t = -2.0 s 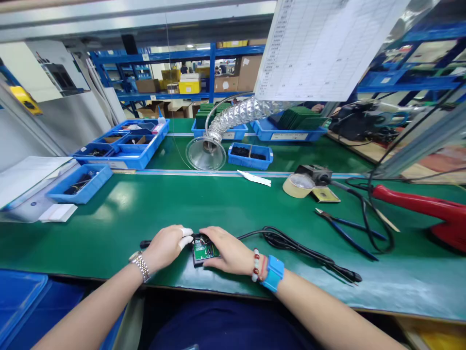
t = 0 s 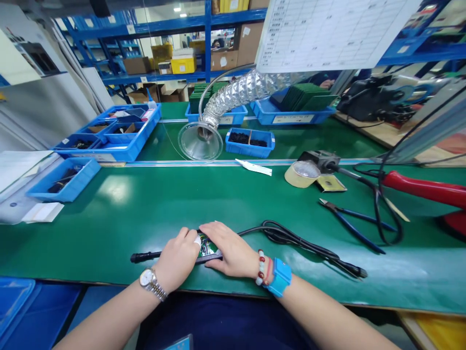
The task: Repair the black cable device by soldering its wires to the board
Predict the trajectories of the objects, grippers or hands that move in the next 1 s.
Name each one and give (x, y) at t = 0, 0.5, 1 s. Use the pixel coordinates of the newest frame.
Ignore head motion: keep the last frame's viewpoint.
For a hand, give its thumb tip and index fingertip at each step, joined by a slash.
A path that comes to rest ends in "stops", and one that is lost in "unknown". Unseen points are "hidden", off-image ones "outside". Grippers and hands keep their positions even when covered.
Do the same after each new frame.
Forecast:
left hand: (195, 247)/(194, 250) (195, 245)/(196, 239) (204, 262)/(203, 246)

